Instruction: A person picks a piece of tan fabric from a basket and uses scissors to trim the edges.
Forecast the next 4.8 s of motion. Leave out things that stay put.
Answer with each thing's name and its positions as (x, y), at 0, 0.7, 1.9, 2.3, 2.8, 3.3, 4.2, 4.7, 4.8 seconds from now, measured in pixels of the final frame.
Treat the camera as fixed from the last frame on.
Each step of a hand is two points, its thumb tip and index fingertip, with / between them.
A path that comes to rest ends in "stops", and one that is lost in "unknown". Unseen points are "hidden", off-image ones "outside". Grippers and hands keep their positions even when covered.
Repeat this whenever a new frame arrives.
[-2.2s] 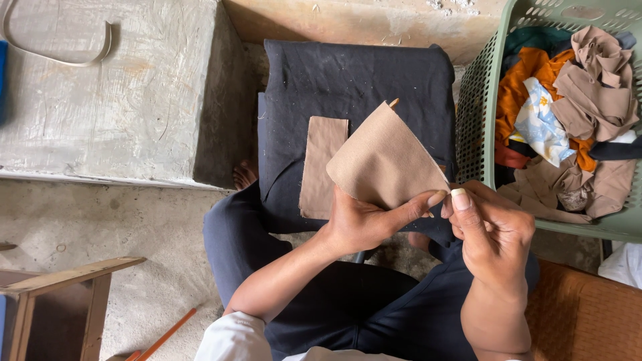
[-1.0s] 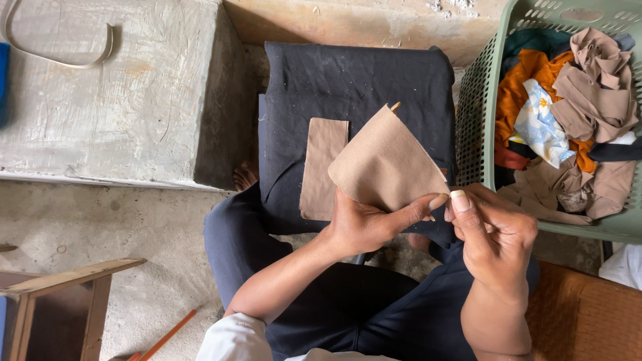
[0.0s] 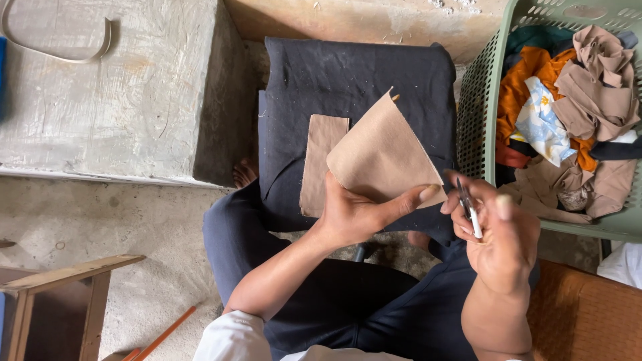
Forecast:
square tan fabric piece: (387, 153) (390, 157) (391, 160) (393, 160) (393, 161) (394, 162) (397, 167) stops
small thread-snip scissors: (468, 208) (453, 197) stops
left hand: (423, 193)/(416, 178) (427, 195)/(420, 187) (433, 197)/(425, 191) (433, 195)/(425, 190) (432, 195)/(426, 189) (433, 196)/(427, 189) (437, 194)/(425, 204) (436, 196)/(428, 200) (434, 196)/(431, 194)
right hand: (488, 207)/(456, 184) (462, 199)/(439, 210) (461, 197)/(439, 205) (461, 197)/(439, 203) (461, 195)/(441, 211) (462, 195)/(438, 205) (461, 196)/(451, 226) (462, 195)/(453, 227) (463, 195)/(456, 230)

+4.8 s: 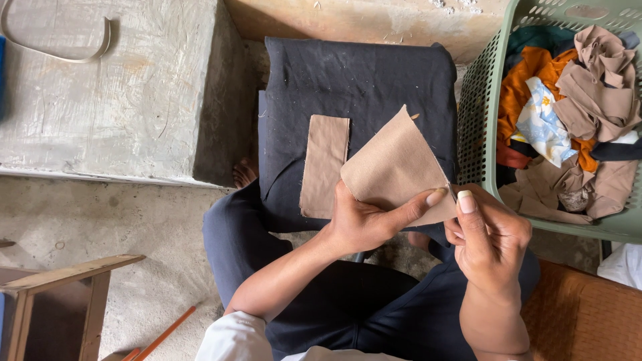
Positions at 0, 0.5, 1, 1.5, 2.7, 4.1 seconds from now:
left hand: (434, 197)/(431, 196) (438, 199)/(430, 209) (438, 196)/(428, 208) (439, 199)/(429, 207) (440, 201)/(428, 213) (439, 200)/(425, 215)

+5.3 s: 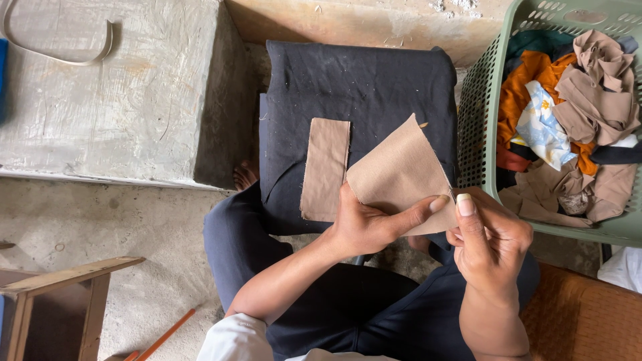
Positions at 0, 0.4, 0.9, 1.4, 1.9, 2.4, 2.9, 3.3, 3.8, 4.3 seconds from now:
small thread-snip scissors: (455, 203) (455, 203) (463, 205) (486, 198) (454, 209) (454, 203) stops
left hand: (442, 206)/(426, 220) (442, 205)/(426, 219) (438, 202)/(429, 206) (441, 213)/(434, 217) (437, 201)/(427, 206) (438, 202)/(422, 216) (438, 203)/(422, 212) (439, 204)/(427, 214) stops
right hand: (462, 200)/(463, 239) (463, 197)/(464, 239) (470, 204)/(452, 193) (462, 191)/(462, 208) (460, 199)/(452, 228) (461, 195)/(455, 229) (461, 196)/(452, 228) (462, 198)/(447, 223) (462, 197)/(454, 231) (461, 196)/(450, 228)

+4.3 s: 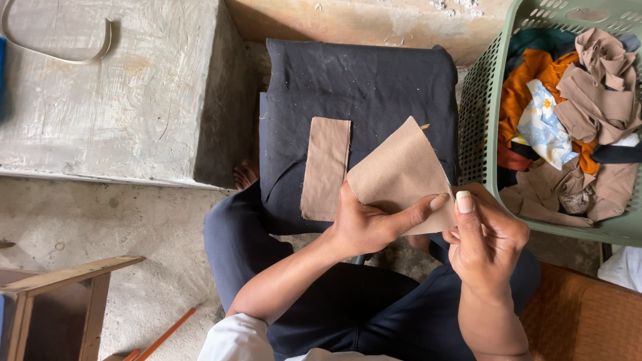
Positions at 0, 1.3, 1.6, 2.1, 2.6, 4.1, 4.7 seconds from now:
left hand: (442, 204)/(429, 217) (429, 190)/(422, 194) (427, 191)/(418, 188) (437, 206)/(426, 196) (432, 199)/(422, 188) (434, 206)/(426, 195) (435, 203)/(427, 196)
right hand: (463, 196)/(451, 228) (438, 203)/(446, 208) (440, 208)/(445, 204) (463, 194)/(440, 205) (466, 188)/(445, 179) (458, 193)/(445, 222) (459, 189)/(444, 226)

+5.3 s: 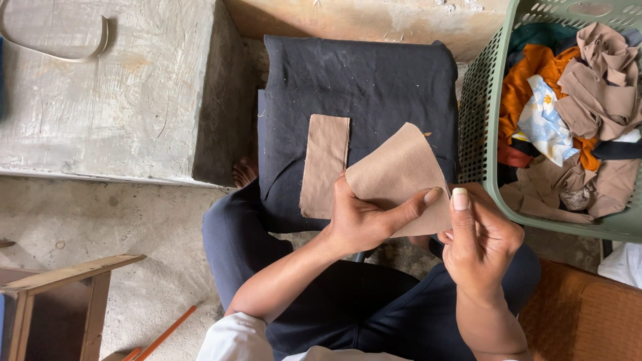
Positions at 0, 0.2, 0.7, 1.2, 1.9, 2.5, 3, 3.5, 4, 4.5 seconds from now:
right hand: (456, 189)/(440, 218) (456, 188)/(441, 219) (455, 188)/(441, 224) (456, 188)/(444, 228) (456, 189)/(447, 231) (456, 190)/(446, 233) (455, 190)/(449, 234) (453, 188)/(447, 231) stops

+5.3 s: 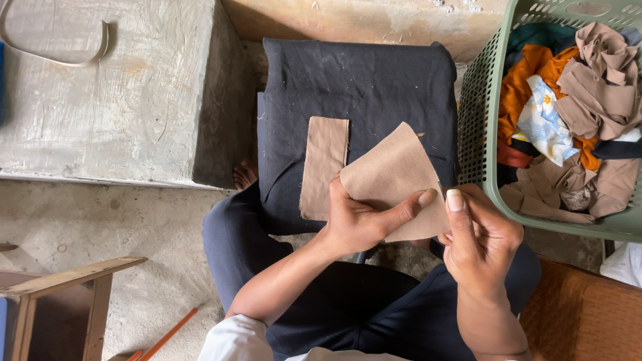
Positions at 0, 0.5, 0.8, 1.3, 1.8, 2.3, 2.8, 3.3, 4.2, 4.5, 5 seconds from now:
square tan fabric piece: (397, 179) (399, 182) (400, 183) (401, 183) (401, 184) (405, 187) stops
left hand: (429, 205)/(418, 191) (425, 200)/(416, 188) (423, 202)/(414, 189) (428, 201)/(397, 207) (428, 204)/(413, 194) (432, 207)/(421, 194) stops
right hand: (453, 190)/(440, 217) (451, 189)/(442, 232) (449, 191)/(440, 230) (452, 191)/(440, 222) (452, 192)/(442, 223) (458, 190)/(445, 222) (462, 195)/(447, 220) (461, 195)/(449, 222) (459, 195)/(446, 213) (458, 193)/(445, 211) (461, 194)/(447, 218)

